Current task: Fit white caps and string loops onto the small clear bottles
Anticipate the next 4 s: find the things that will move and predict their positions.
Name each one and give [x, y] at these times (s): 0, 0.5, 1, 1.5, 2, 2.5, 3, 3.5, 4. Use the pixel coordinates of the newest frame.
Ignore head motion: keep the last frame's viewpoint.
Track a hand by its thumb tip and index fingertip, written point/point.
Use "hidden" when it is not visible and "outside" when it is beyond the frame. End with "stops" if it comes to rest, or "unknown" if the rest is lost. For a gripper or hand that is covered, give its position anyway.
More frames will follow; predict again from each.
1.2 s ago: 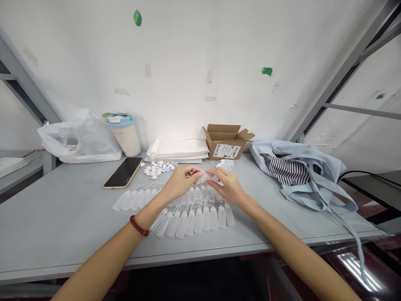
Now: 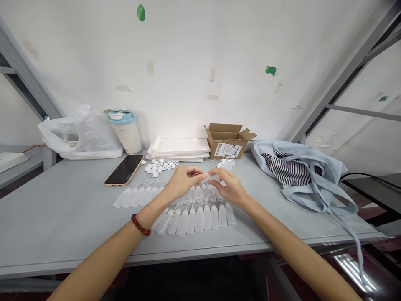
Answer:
small clear bottle: [212, 177] [212, 178] [212, 178] [212, 178] [210, 177] [212, 176] [212, 175] [213, 177] [220, 166]
small white cap: [206, 176] [206, 176] [206, 178] [207, 178] [203, 176] [205, 175] [206, 175] [207, 177] [213, 165]
left hand: [208, 175]/[207, 178] [207, 177]/[209, 175] [208, 176]/[205, 185] [208, 177]/[209, 186] [205, 172]/[199, 183] [208, 176]/[207, 180] [207, 171]/[205, 184] [208, 178]/[203, 190] [196, 169]/[196, 170]
right hand: [210, 180]/[208, 176] [208, 181]/[205, 176] [209, 180]/[204, 177] [210, 178]/[208, 174] [210, 179]/[207, 177] [213, 174]/[208, 178] [212, 177]/[207, 172] [212, 176]/[207, 180] [219, 167]/[216, 166]

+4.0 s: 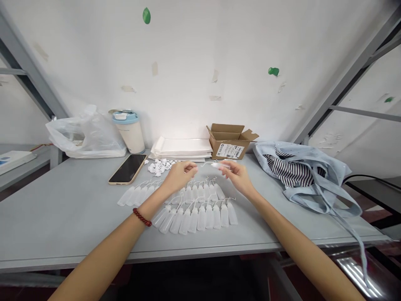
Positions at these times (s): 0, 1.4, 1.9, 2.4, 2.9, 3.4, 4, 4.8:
small clear bottle: [220, 192] [220, 192] [220, 192] [223, 180] [217, 181] stops
small white cap: hidden hidden [175, 167] [191, 167] [208, 175] [210, 179] stops
left hand: [198, 169]/[198, 170] [176, 166]/[178, 165] [177, 169]/[177, 170] [194, 169]/[192, 170] [211, 177]/[212, 178] [212, 179]/[211, 186] [214, 182]/[214, 183] [215, 178]/[213, 186]
right hand: [221, 167]/[218, 166] [219, 184]/[227, 188] [218, 189]/[226, 192] [221, 178]/[226, 182] [219, 180]/[216, 185] [216, 178]/[217, 186] [213, 177]/[219, 186] [214, 175]/[219, 186]

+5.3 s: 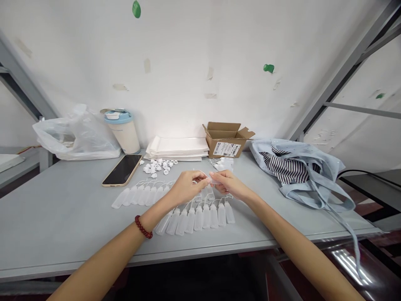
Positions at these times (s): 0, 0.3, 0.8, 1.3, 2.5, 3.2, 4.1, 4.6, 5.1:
small clear bottle: [214, 180] [212, 175] [212, 176] [212, 178] [214, 177] [220, 169] stops
small white cap: [209, 178] [205, 175] [207, 175] [206, 176] [208, 177] [212, 166] [216, 166] hidden hidden
left hand: [212, 180]/[210, 186] [207, 173]/[203, 183] [207, 173]/[205, 187] [207, 175]/[201, 187] [208, 178]/[204, 185] [192, 168]/[191, 175] [165, 172]/[166, 173] [166, 175]/[169, 172] [167, 174]/[169, 172]
right hand: [210, 173]/[215, 186] [210, 173]/[210, 180] [211, 172]/[211, 179] [211, 172]/[215, 181] [213, 169]/[223, 180] [218, 163]/[222, 172] [220, 167]/[221, 168] [209, 189]/[213, 190] [211, 187]/[218, 189]

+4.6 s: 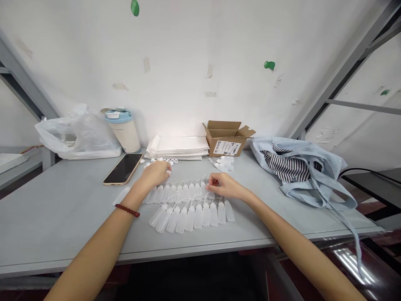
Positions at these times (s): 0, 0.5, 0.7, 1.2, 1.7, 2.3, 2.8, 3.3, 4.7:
small clear bottle: [211, 191] [212, 191] [212, 191] [212, 186] [212, 181] [214, 178] [215, 173] [212, 176] [211, 177]
small white cap: [169, 171] [169, 172] [169, 172] [170, 172] [170, 172] [172, 171] [198, 174] [204, 175] [205, 176]
left hand: [166, 174]/[169, 171] [167, 173]/[170, 170] [167, 173]/[170, 171] [167, 173]/[170, 171] [167, 173]/[171, 172] [170, 172]/[172, 172] [202, 176]/[201, 176] [205, 176]/[206, 178] [207, 177]/[206, 177]
right hand: [209, 188]/[213, 188] [211, 186]/[218, 188] [212, 186]/[218, 187] [211, 182]/[218, 184] [211, 185]/[213, 179] [213, 181]/[211, 177] [213, 171]/[209, 175] [211, 173]/[213, 182] [209, 171]/[212, 181]

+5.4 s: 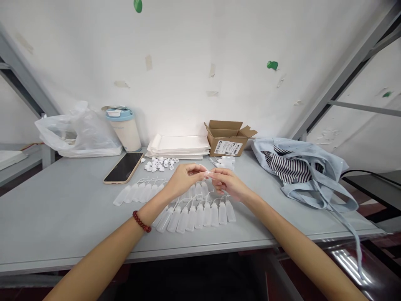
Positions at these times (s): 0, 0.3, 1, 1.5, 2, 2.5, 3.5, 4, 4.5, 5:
left hand: [209, 174]/[208, 175] [211, 177]/[210, 180] [210, 177]/[210, 179] [211, 176]/[209, 180] [211, 176]/[207, 186] [207, 170]/[202, 182] [208, 174]/[202, 188] [208, 174]/[202, 185] [208, 176]/[201, 187] [208, 180]/[203, 183]
right hand: [209, 174]/[213, 181] [209, 173]/[214, 182] [209, 174]/[217, 182] [210, 174]/[217, 182] [210, 173]/[217, 182] [210, 172]/[213, 178] [214, 170]/[212, 177] [213, 169]/[215, 177] [213, 169]/[219, 179] [213, 168]/[224, 178]

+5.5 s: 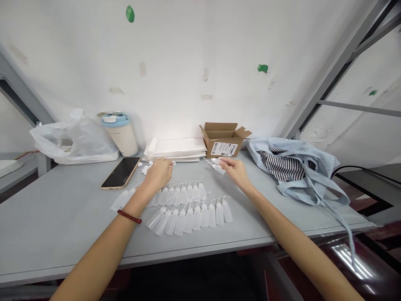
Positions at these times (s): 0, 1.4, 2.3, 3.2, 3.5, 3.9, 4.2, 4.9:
small clear bottle: [227, 212] [227, 213] [235, 204] [211, 177] [212, 176] [211, 175] [208, 176] [208, 177]
small white cap: hidden [174, 176] [175, 175] [191, 175] [191, 175] [195, 175] [200, 174] [203, 176]
left hand: [171, 167]/[173, 167] [172, 177]/[171, 181] [177, 175]/[173, 180] [193, 176]/[188, 178] [194, 177]/[189, 180] [199, 176]/[195, 179] [205, 176]/[203, 176] [207, 178]/[203, 180]
right hand: [220, 162]/[218, 162] [227, 200]/[234, 205] [231, 199]/[241, 202] [209, 174]/[212, 180] [208, 180]/[213, 182] [208, 174]/[210, 179] [205, 177]/[203, 180] [205, 182]/[201, 173]

